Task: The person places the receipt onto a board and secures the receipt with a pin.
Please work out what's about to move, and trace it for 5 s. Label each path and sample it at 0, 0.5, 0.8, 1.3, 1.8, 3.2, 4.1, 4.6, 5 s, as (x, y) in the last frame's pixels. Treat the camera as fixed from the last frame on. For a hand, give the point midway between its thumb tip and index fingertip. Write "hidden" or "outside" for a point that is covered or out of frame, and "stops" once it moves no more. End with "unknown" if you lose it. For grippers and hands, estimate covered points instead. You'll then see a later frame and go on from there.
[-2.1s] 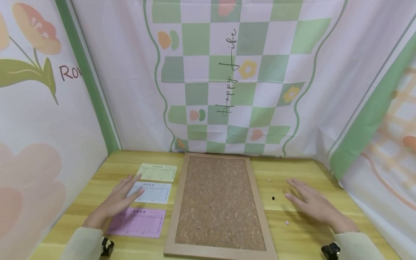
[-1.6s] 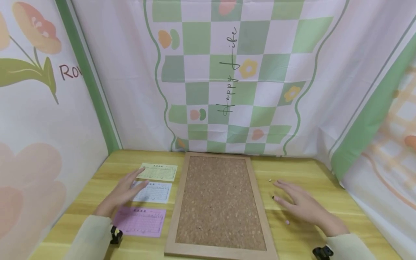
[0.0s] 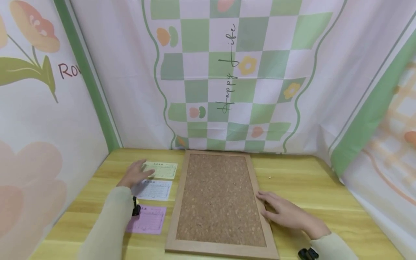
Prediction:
yellow paper receipt: (158, 170) (158, 170) (158, 170) (158, 170) (158, 170) (158, 168) (159, 164) (158, 160) (160, 159)
left hand: (159, 165) (159, 167) (158, 167) (157, 168) (157, 169) (149, 162) (150, 160) (149, 157) (151, 155)

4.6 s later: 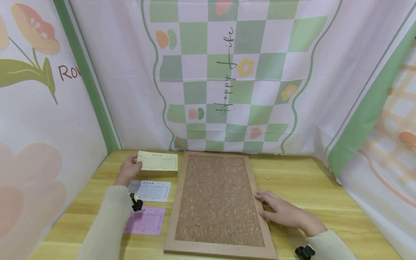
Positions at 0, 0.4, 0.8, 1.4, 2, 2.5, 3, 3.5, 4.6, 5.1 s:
yellow paper receipt: (157, 161) (159, 160) (164, 158) (174, 160) (185, 161) (195, 163) (202, 164) (209, 166) (216, 168) (217, 170)
left hand: (148, 158) (150, 156) (155, 155) (164, 157) (175, 158) (185, 159) (193, 159) (198, 160) (204, 164) (206, 166)
right hand: (264, 202) (264, 202) (264, 203) (264, 200) (260, 192) (252, 181) (242, 174) (239, 171) (245, 173) (246, 175)

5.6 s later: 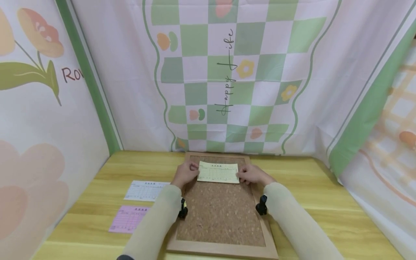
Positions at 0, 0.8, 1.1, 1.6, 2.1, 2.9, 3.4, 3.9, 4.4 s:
right hand: (248, 176) (249, 177) (249, 178) (249, 177) (250, 177) (249, 177) (250, 176) (259, 171) (275, 170)

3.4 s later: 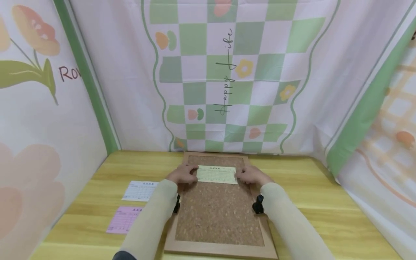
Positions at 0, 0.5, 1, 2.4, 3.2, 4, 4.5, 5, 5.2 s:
small white push pin: hidden hidden (267, 178) (266, 178) (266, 177) (256, 169) (245, 168) (231, 168) (225, 168)
right hand: (248, 176) (258, 171) (274, 170) (277, 180) (275, 178) (265, 170) (254, 168) (240, 166) (234, 165)

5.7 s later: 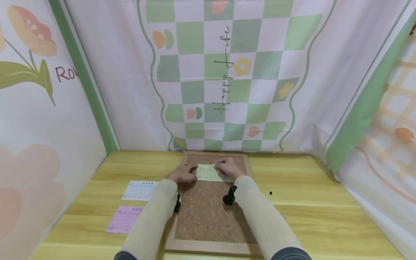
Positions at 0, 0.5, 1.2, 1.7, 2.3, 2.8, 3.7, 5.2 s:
right hand: (223, 165) (223, 164) (223, 165) (223, 165) (223, 164) (224, 165) (225, 168) (231, 171)

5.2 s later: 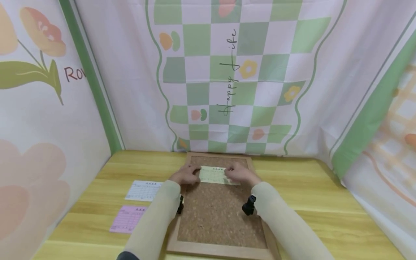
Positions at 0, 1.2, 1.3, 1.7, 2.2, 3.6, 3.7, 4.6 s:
left hand: (209, 173) (209, 174) (209, 174) (208, 174) (208, 171) (169, 176) (165, 177) (146, 187)
right hand: (234, 174) (260, 186) (261, 188) (264, 193) stops

